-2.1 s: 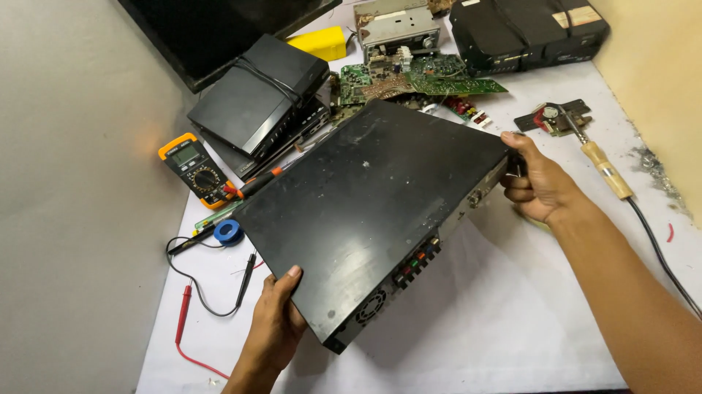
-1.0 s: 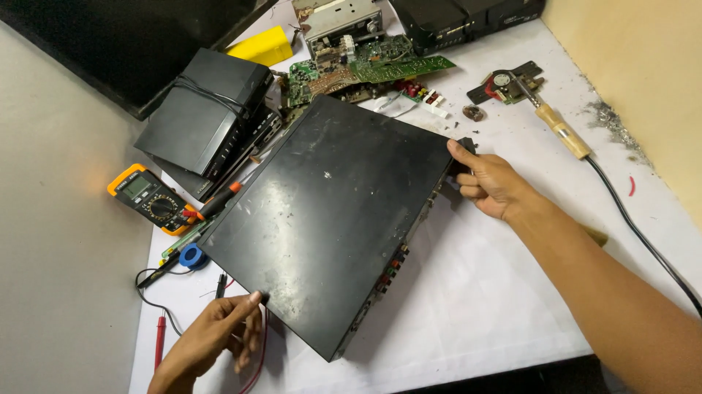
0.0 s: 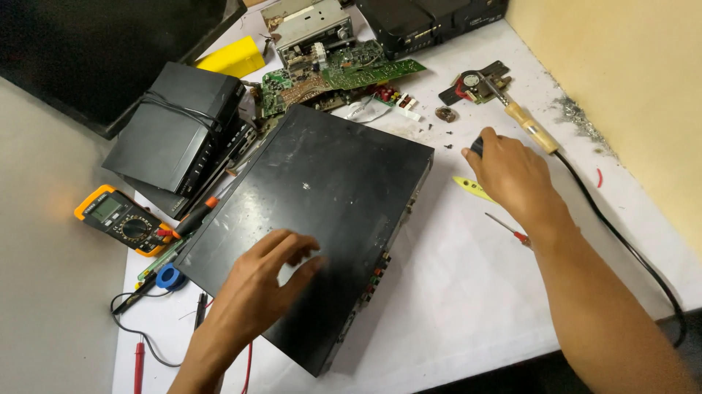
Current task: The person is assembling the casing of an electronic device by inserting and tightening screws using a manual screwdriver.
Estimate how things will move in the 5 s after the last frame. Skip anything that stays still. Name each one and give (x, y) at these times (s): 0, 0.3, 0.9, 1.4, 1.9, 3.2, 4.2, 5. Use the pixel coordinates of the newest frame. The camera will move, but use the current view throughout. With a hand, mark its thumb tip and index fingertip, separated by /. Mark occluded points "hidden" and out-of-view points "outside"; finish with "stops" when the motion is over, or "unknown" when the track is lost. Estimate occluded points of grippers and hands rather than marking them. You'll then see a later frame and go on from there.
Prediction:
black-handled screwdriver: (478, 147) (483, 143) (441, 119) (455, 127) (456, 132) (426, 254) (428, 251) (421, 253)
left hand: (322, 264)/(320, 252) (399, 184)/(409, 153) (422, 168)/(424, 142) stops
right hand: (468, 150)/(489, 154) (466, 144)/(490, 139) (442, 126)/(440, 119) (463, 131)/(464, 128) (455, 139)/(463, 134) (399, 252)/(401, 245) (395, 248)/(399, 243) (390, 250)/(395, 243)

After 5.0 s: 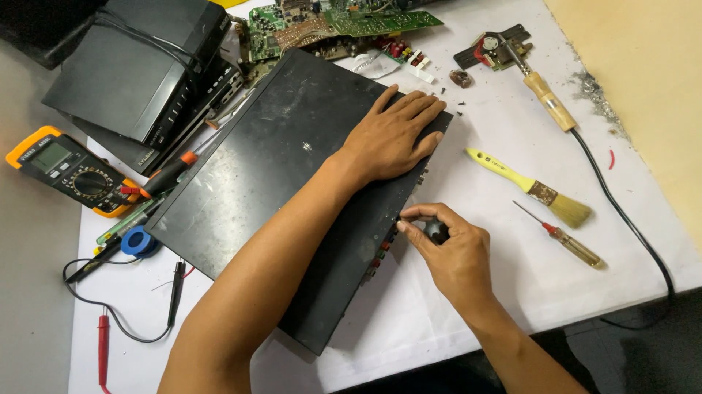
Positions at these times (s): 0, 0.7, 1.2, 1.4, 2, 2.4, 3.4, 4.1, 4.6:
black-handled screwdriver: (435, 230) (437, 231) (436, 231) (437, 231) (433, 229) (476, 228) (444, 252) stops
right hand: (400, 225)/(406, 217) (403, 225)/(407, 219) (403, 224)/(406, 219) (404, 223)/(408, 218) (402, 219)/(407, 219) (461, 219)/(447, 218) (437, 261)/(434, 238) stops

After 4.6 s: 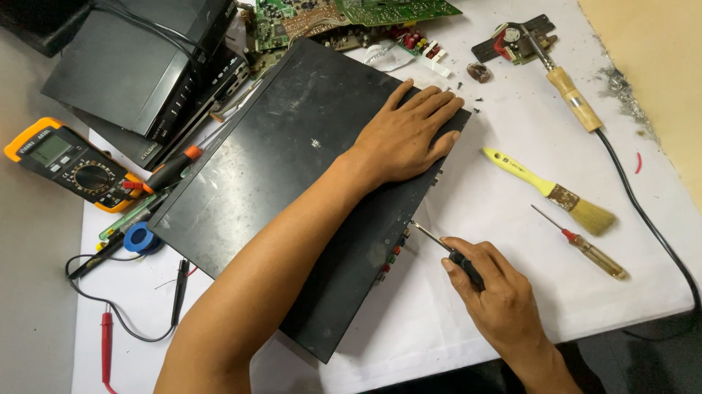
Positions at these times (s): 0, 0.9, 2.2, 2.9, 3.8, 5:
left hand: (457, 136)/(462, 99) (458, 136)/(462, 98) (458, 136)/(463, 98) (458, 135)/(462, 98) (458, 136)/(462, 100) (442, 234)/(418, 246)
right hand: (447, 265)/(446, 242) (448, 265)/(445, 240) (448, 266)/(446, 240) (445, 258)/(445, 236) (448, 254)/(447, 242) (465, 221)/(434, 254)

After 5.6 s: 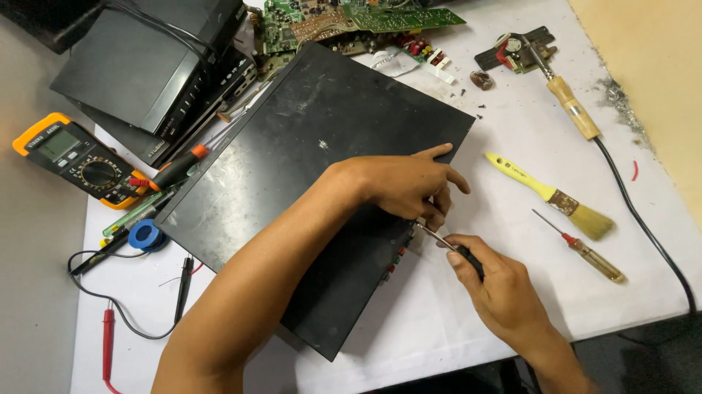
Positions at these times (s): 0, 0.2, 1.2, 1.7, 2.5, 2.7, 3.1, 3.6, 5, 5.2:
black-handled screwdriver: (461, 251) (461, 258) (454, 253) (462, 255) (457, 252) (444, 241) (458, 248) (462, 255) (462, 251) (468, 247)
left hand: (437, 215)/(426, 234) (431, 242)/(426, 241) (441, 222)/(431, 231) (430, 238)/(433, 236) (433, 217)/(444, 234) (437, 218)/(447, 225) (440, 231)/(450, 232) (432, 238)/(436, 231) (436, 239)/(432, 238) (433, 235)/(430, 231)
right hand: (453, 257)/(448, 242) (463, 232)/(435, 258) (445, 254)/(449, 235) (455, 254)/(447, 235) (445, 252)/(442, 237) (439, 243)/(436, 230) (452, 220)/(453, 256) (436, 259)/(447, 237) (456, 225)/(440, 252) (450, 254)/(455, 227)

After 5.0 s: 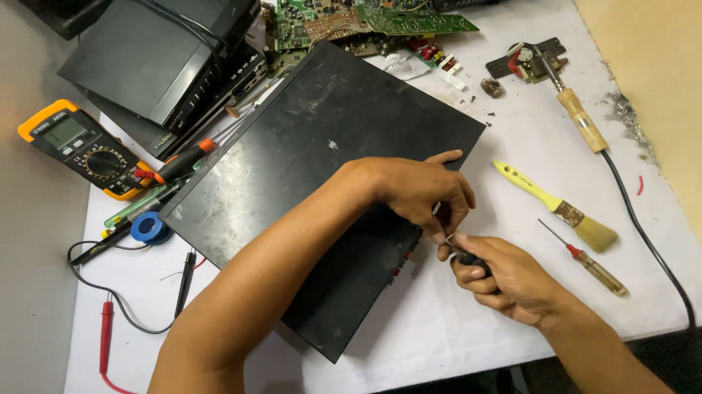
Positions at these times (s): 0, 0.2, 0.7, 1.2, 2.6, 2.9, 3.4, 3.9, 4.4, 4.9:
left hand: (440, 243)/(436, 242) (438, 239)/(435, 235) (437, 236)/(433, 235) (439, 240)/(431, 236) (438, 240)/(432, 240) (437, 244)/(430, 240) (441, 233)/(437, 237) (446, 227)/(440, 234) (440, 240)/(435, 238) (437, 242)/(435, 243)
right hand: (460, 230)/(443, 257) (454, 259)/(460, 233) (473, 224)/(441, 253) (469, 229)/(444, 263) (449, 253)/(453, 248) (472, 229)/(437, 255) (466, 233)/(439, 263) (454, 246)/(432, 268) (459, 264)/(474, 226) (473, 246)/(449, 247)

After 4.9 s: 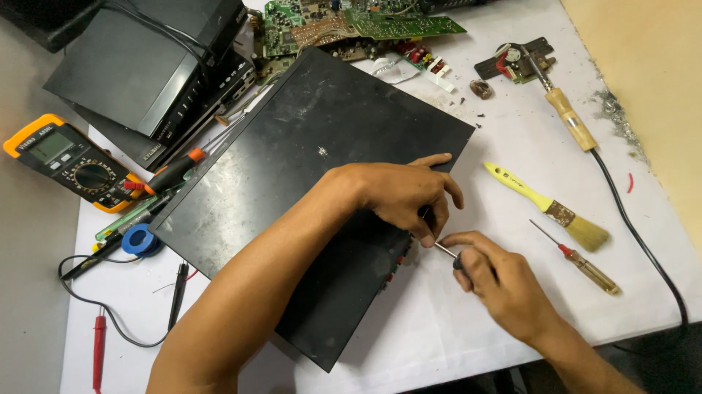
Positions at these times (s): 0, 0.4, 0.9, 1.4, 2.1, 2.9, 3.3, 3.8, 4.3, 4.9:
black-handled screwdriver: (458, 260) (464, 259) (455, 262) (456, 255) (539, 149) (516, 138) (502, 145) (495, 146) (493, 150) (487, 153)
small screw: (478, 126) (478, 126) (478, 126) (478, 126) (478, 126) (484, 138) (468, 146) (464, 146) stops
left hand: (428, 246)/(427, 247) (430, 243)/(427, 246) (430, 244)/(428, 248) (431, 227)/(445, 227) (456, 167)/(475, 145) (465, 127)/(455, 132) stops
right hand: (464, 250)/(441, 251) (466, 237)/(440, 262) (453, 244)/(437, 276) (445, 254)/(442, 245) (528, 149)/(529, 155) (492, 146)/(491, 141) (479, 157)/(476, 150) (473, 156)/(472, 150) stops

